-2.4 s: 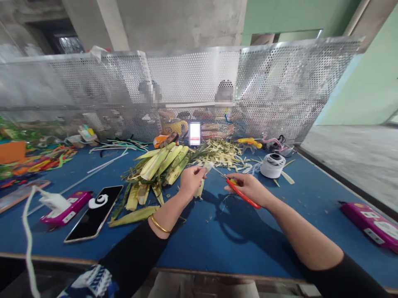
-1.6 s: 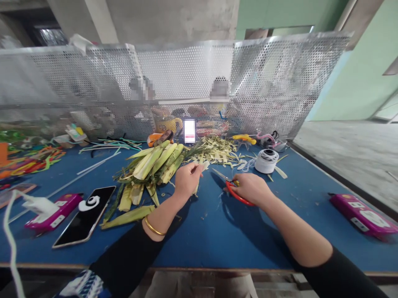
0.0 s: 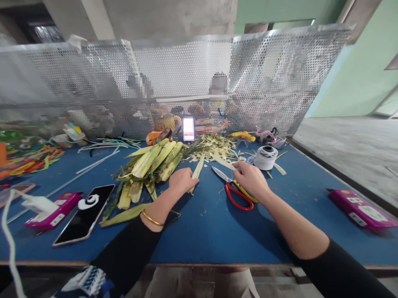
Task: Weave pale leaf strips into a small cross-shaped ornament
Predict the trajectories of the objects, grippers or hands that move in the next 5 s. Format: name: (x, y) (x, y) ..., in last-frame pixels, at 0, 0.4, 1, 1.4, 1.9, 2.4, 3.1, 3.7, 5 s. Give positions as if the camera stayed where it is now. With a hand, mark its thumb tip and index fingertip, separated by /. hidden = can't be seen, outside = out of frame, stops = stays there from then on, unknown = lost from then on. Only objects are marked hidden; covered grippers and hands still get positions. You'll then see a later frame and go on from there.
red and yellow handled scissors: (231, 185) (231, 185) (231, 185) (231, 185) (231, 185) (231, 185) (231, 185) (231, 185) (238, 173)
narrow pale leaf strip: (228, 166) (215, 178) (213, 188) stops
wide pale husk leaf, split into strips: (198, 170) (207, 165) (223, 169) (223, 167) (220, 171) (223, 170) (232, 167) (224, 176) (192, 170)
left hand: (199, 179)/(192, 180) (210, 172)/(205, 175) (223, 177)/(217, 183) (219, 177)/(219, 183) (223, 179)/(220, 181) (223, 181)/(220, 180) unknown
right hand: (236, 171)/(232, 170) (222, 180)/(220, 180) (226, 164)/(224, 174) (227, 163)/(225, 174) (226, 165)/(227, 175) (219, 173)/(221, 177) (228, 165)/(229, 168) (221, 172)/(224, 175) (229, 176)/(227, 164)

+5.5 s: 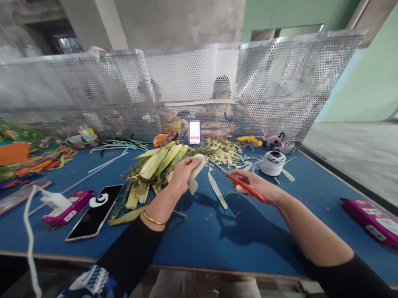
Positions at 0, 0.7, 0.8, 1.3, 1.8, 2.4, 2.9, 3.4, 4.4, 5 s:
wide pale husk leaf, split into strips: (197, 171) (200, 175) (199, 175) (197, 180) (195, 175) (215, 184) (221, 205) (224, 208) (224, 203) (219, 197)
left hand: (204, 160)/(200, 162) (210, 168)/(207, 168) (209, 167)/(207, 168) (210, 172)/(209, 171) (198, 162)/(199, 164) (215, 171)/(211, 169) (227, 182)/(222, 180) (228, 182)/(225, 187) (224, 178)/(223, 184) (220, 174)/(217, 182)
right hand: (231, 190)/(227, 179) (229, 188)/(224, 184) (229, 188)/(224, 184) (228, 190)/(225, 187) (240, 180)/(241, 176) (216, 199)/(219, 200) (224, 180)/(225, 180) (222, 183)/(227, 183) (224, 179)/(228, 182) (231, 178)/(233, 180)

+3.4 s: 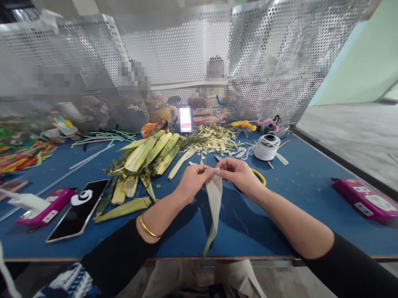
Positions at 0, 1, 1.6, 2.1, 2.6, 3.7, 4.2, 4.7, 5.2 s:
wide pale husk leaf, split into strips: (215, 197) (215, 192) (210, 186) (195, 168) (184, 162) (218, 189) (217, 191) (218, 187) (214, 183)
left hand: (219, 170)/(216, 175) (215, 167)/(214, 173) (211, 163)/(208, 170) (190, 153)/(188, 160) (180, 149)/(179, 154) (218, 171)/(216, 177) (219, 170)/(215, 178) (217, 165)/(214, 175) (214, 165)/(211, 173)
right hand: (212, 172)/(218, 171) (215, 167)/(219, 170) (222, 166)/(223, 168) (283, 225)/(278, 221) unknown

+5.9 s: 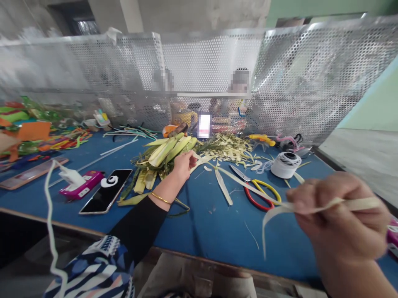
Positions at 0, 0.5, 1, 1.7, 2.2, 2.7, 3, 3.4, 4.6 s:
wide pale husk leaf, split into strips: (205, 161) (203, 158) (218, 173) (221, 181) (218, 176) (221, 182) (217, 183) (220, 176) (201, 183)
left hand: (194, 151)/(193, 154) (205, 151)/(204, 152) (222, 162)/(223, 166) (229, 166)/(229, 175) (226, 163)/(225, 173) (228, 168)/(228, 175) (225, 166)/(222, 173) (227, 168)/(230, 177) (199, 155)/(193, 156)
right hand: (334, 207)/(327, 208) (287, 161)/(286, 166) (224, 161)/(227, 165) (226, 162)/(225, 165) (228, 158)/(222, 161) unknown

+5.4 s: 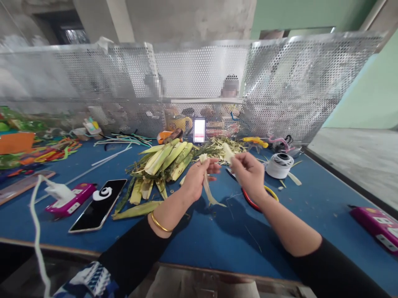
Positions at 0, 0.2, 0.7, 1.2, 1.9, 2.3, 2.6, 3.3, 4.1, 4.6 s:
narrow pale leaf strip: (229, 155) (216, 166) hidden hidden hidden hidden hidden hidden hidden hidden
wide pale husk leaf, split into strips: (207, 182) (211, 180) (214, 180) (214, 186) (206, 169) (212, 175) (209, 173) (225, 173) (223, 168) (222, 172)
left hand: (211, 159)/(216, 162) (216, 160)/(221, 161) (217, 160)/(217, 167) (222, 163)/(222, 181) (208, 155)/(212, 158) (195, 160)/(197, 162) (195, 156)/(196, 154) (220, 173)/(219, 184) (219, 170)/(220, 181) (220, 174)/(222, 181)
right hand: (233, 159)/(234, 163) (218, 169)/(221, 175) (216, 170)/(218, 178) (222, 167)/(213, 160) (210, 178)/(213, 186) (221, 175)/(225, 185) (223, 173)/(227, 183) (229, 169)/(236, 179) (222, 167)/(224, 167) (220, 170)/(222, 171)

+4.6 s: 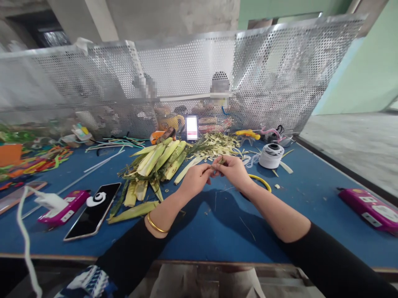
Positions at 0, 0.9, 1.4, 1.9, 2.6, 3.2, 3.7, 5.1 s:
red and yellow handled scissors: (254, 181) (254, 181) (241, 179) (269, 187) (280, 192) (280, 192) (280, 192) (253, 182)
wide pale husk leaf, split into strips: (213, 168) (191, 184) (187, 187) (189, 189) (190, 192) (200, 200) (200, 199) (196, 194)
thin white thread: hidden (213, 194) (213, 194) (213, 194) (220, 189) (224, 179) (209, 174) (203, 172)
left hand: (212, 169)/(214, 177) (204, 161)/(206, 166) (195, 158)/(198, 161) (198, 159)/(201, 162) (203, 163)/(204, 166) (218, 180)/(216, 183) (212, 176)/(211, 177) (206, 170)/(206, 171)
right hand: (211, 165)/(213, 167) (235, 162)/(238, 165) (256, 190)/(250, 181) (283, 197)/(279, 185) (231, 188)/(231, 188) (219, 193)/(220, 197) (233, 195)/(228, 192) (242, 184)/(246, 186)

